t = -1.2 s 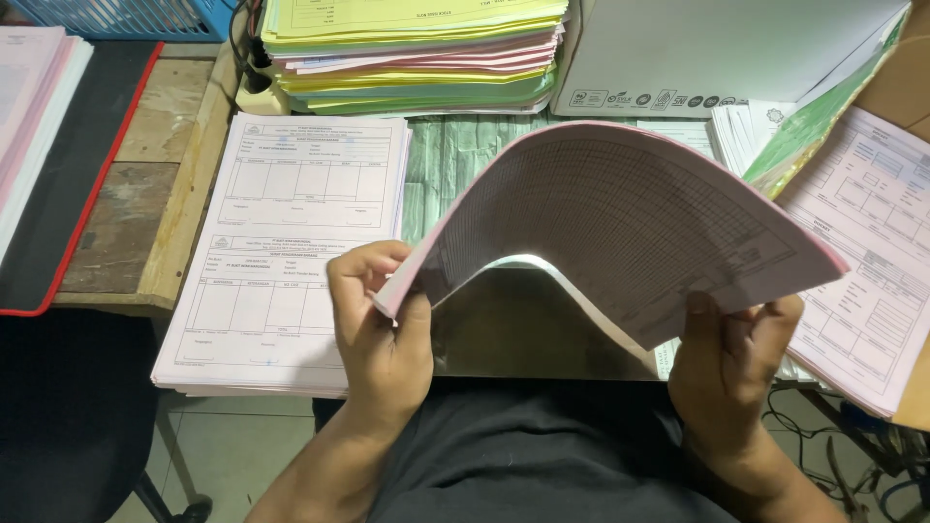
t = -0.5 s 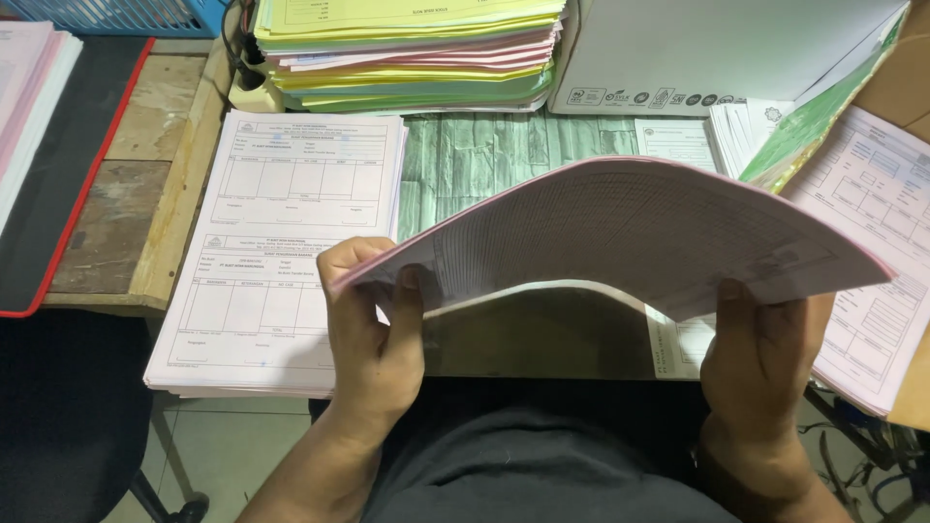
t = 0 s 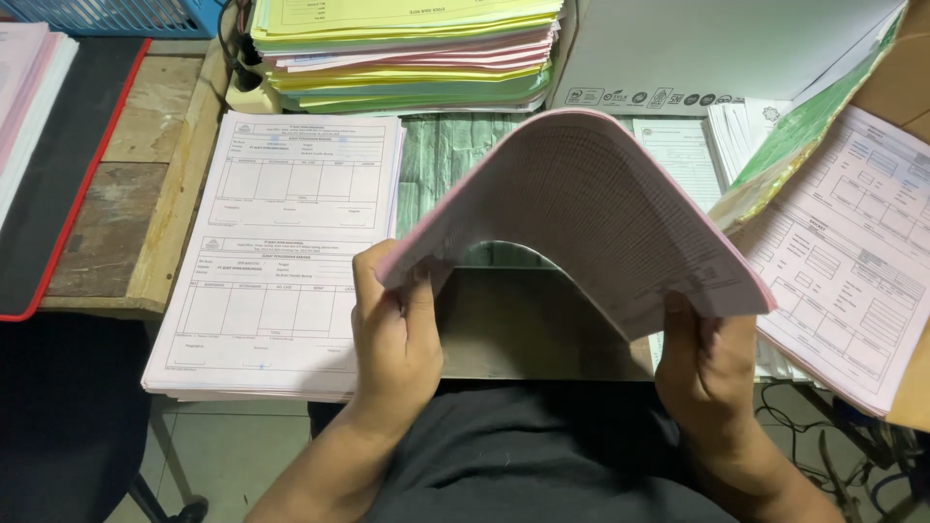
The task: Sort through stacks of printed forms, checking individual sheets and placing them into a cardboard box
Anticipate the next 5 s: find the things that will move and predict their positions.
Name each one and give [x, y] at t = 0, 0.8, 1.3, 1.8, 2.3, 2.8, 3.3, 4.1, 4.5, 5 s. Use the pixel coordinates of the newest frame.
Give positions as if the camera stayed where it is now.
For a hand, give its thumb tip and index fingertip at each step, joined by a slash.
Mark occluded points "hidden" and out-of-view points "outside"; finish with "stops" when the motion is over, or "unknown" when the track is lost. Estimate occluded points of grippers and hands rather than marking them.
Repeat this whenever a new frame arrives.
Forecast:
stack of pink grid forms: [574, 203] [573, 204] [571, 154] [472, 146] [530, 146] [581, 146] [564, 148] [596, 153] [559, 201] [552, 204]
left hand: [415, 273]/[410, 253] [408, 273]/[418, 253] [313, 357]/[375, 224] [424, 237]/[375, 173] [458, 259]/[431, 210] [439, 235]/[403, 206] [440, 233]/[429, 234] [388, 250]/[372, 232] [366, 248]/[359, 225] [398, 254]/[376, 223]
right hand: [678, 296]/[685, 260] [696, 285]/[700, 244] [689, 293]/[696, 273] [638, 290]/[677, 248] [638, 252]/[657, 213] [640, 242]/[677, 202] [652, 226]/[666, 189] [771, 231]/[800, 165] [702, 274]/[722, 214] [708, 266]/[740, 238]

